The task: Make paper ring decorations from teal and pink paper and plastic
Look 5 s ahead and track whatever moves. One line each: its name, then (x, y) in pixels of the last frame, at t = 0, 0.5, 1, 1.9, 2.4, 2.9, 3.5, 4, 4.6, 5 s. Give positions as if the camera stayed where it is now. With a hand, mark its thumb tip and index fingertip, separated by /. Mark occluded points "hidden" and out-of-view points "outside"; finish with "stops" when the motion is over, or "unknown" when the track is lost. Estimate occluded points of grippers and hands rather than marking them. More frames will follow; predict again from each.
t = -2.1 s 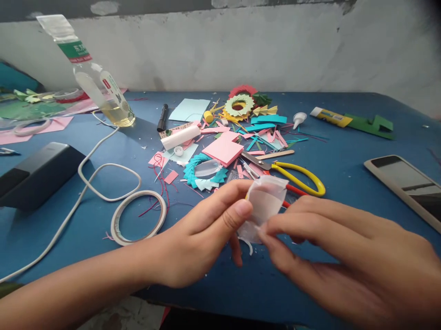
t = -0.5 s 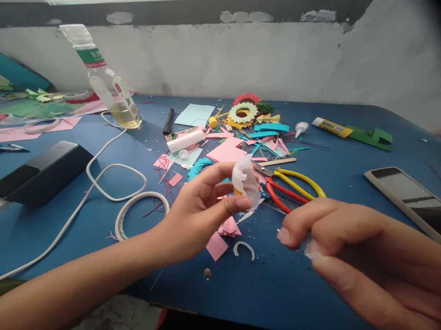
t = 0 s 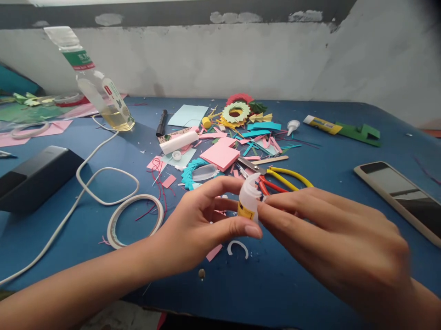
cut translucent plastic glue bottle with yellow label: (249, 200) (247, 199) (246, 203) (247, 208) (249, 219) (256, 218) (245, 216) (244, 218) (269, 253) (277, 269)
left hand: (261, 234)/(258, 200) (255, 229)/(259, 193) (258, 239)/(263, 190) (254, 241)/(270, 194) (251, 237)/(266, 199) (262, 242)/(273, 208) (246, 231)/(263, 197) (246, 238)/(258, 195) (255, 259)/(288, 226) (256, 273)/(295, 238)
right hand: (272, 214)/(255, 214) (269, 216)/(252, 210) (286, 216)/(256, 217) (275, 226)/(260, 233) (276, 232)/(269, 248) (287, 226)/(254, 217) (273, 232)/(269, 255) (275, 219)/(259, 236) (289, 237)/(263, 247) (285, 252)/(267, 267)

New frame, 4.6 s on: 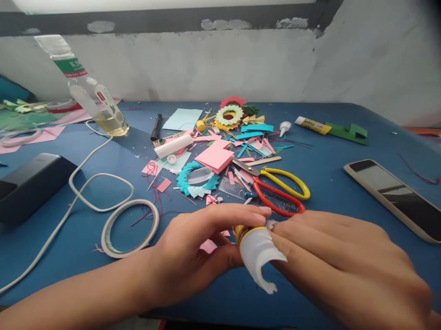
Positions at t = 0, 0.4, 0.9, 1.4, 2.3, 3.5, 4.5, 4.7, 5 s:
cut translucent plastic glue bottle with yellow label: (258, 254) (267, 269) (248, 269) (227, 210) (220, 187) (234, 207) (180, 167) (180, 168) (179, 173)
metal drawing compass with blue hinge: (247, 202) (247, 202) (247, 202) (247, 202) (247, 202) hidden (243, 220) (239, 221) (292, 173)
left hand: (247, 260)/(274, 227) (249, 274)/(281, 238) (252, 295)/(289, 242) (225, 233)/(250, 193) (214, 181)/(244, 191) (244, 228)/(244, 200) (204, 190)/(193, 159) (198, 191)/(190, 157) (201, 198)/(188, 161)
right hand: (276, 238)/(254, 248) (272, 252)/(258, 268) (271, 266)/(286, 290) unknown

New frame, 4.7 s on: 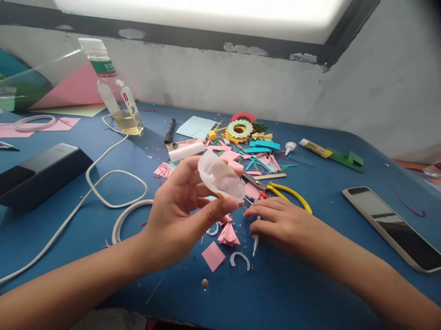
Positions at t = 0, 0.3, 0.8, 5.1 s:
cut translucent plastic glue bottle with yellow label: (221, 178) (221, 182) (239, 200) (267, 266)
metal drawing compass with blue hinge: (256, 231) (317, 194) (380, 168) hidden
left hand: (237, 201)/(232, 170) (238, 207)/(232, 174) (250, 227)/(244, 196) (271, 280)/(299, 242)
right hand: (263, 225)/(255, 235) (320, 170)/(333, 154) (360, 163)/(342, 170) (303, 254)/(275, 251)

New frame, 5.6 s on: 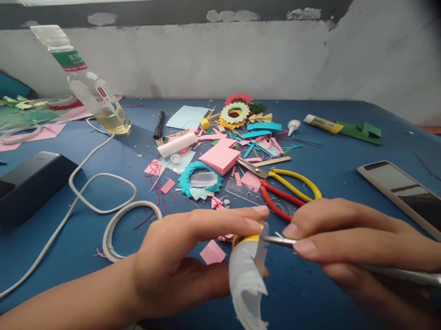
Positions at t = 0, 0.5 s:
cut translucent plastic glue bottle with yellow label: (248, 272) (241, 263)
left hand: (258, 295)/(267, 233) (257, 286)/(256, 222)

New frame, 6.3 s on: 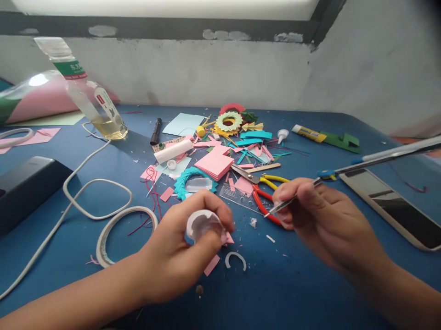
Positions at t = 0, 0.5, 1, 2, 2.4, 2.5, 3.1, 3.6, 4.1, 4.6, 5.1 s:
cut translucent plastic glue bottle with yellow label: (205, 228) (202, 213) (178, 212) (206, 185) (196, 174) (191, 170) (197, 178) (201, 182) (201, 186) (185, 211) (196, 200)
metal drawing compass with blue hinge: (331, 174) (270, 182) (241, 206) (227, 216) stops
scissors with red and yellow handles: (258, 183) (258, 183) (258, 183) (264, 186) (266, 188) (261, 197) (254, 203) (256, 208) (259, 212) (261, 224) (259, 215)
left hand: (226, 233)/(235, 226) (215, 187)/(216, 215) (185, 195)/(196, 210) (220, 198)/(214, 191) (210, 186)/(197, 179) (209, 183)/(195, 176) (210, 189)/(203, 181) (213, 195)/(204, 188) (211, 201)/(209, 203) (188, 242)/(185, 239) (206, 227)/(199, 227)
right hand: (298, 185)/(282, 197) (253, 199)/(264, 213) (236, 235)/(261, 248) unknown

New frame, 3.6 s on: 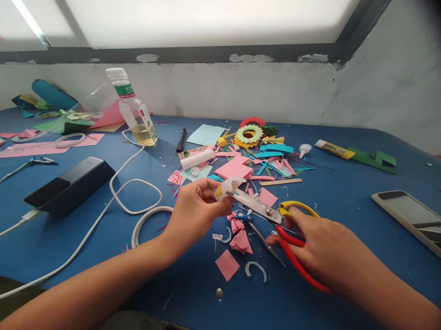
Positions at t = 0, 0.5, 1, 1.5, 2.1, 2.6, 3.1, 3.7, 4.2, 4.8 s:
cut translucent plastic glue bottle with yellow label: (227, 189) (228, 193) (215, 213) (224, 205) (234, 202) (236, 206) (236, 198) (244, 202) (225, 200) (225, 211)
scissors with red and yellow handles: (279, 219) (281, 224) (284, 236) (282, 226) (284, 223) (284, 222) (281, 223) (285, 222) (285, 227) (279, 235)
left hand: (239, 202)/(230, 195) (237, 208)/(234, 209) (218, 241)/(215, 238) (233, 230)/(226, 230) (238, 223)/(232, 228) (238, 225)/(235, 228) (245, 213)/(240, 212) (248, 217)/(244, 216) (248, 209)/(243, 231) (236, 226)/(204, 247)
right hand: (268, 232)/(282, 224) (285, 234)/(291, 239) (283, 235)/(297, 250) (269, 244)/(289, 236) (271, 238)/(291, 231) (272, 237)/(292, 229) (266, 237)/(292, 238) (268, 235)/(294, 234) (271, 239)/(296, 242) (267, 258)/(289, 246)

